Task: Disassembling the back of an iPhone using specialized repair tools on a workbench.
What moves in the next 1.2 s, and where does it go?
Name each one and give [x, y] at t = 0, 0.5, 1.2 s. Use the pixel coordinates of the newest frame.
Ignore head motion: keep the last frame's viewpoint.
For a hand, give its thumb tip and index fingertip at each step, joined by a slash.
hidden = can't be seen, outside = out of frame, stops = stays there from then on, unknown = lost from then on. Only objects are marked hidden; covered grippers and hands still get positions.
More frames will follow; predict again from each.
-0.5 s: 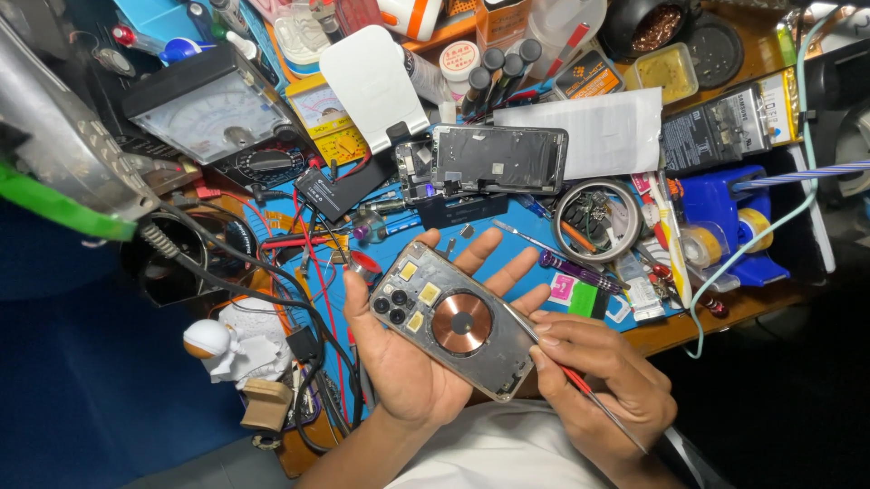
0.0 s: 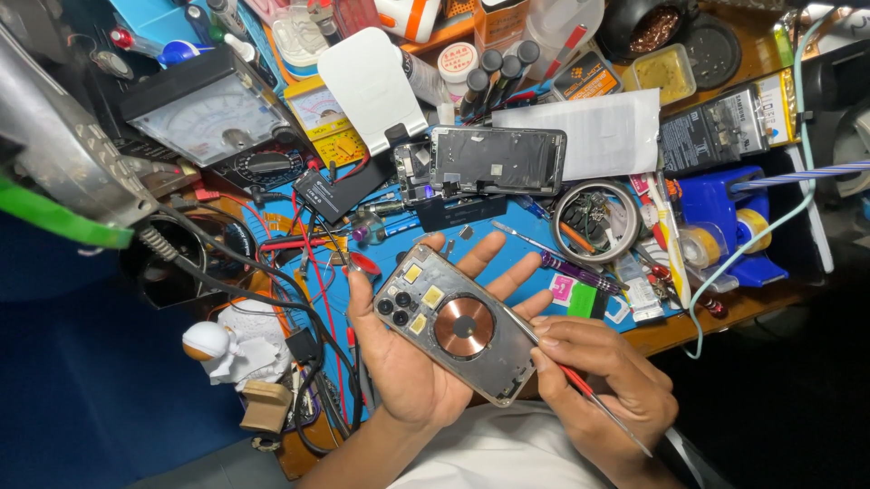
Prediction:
left hand: [357, 273]/[440, 241] [369, 278]/[456, 246] [375, 276]/[459, 247]

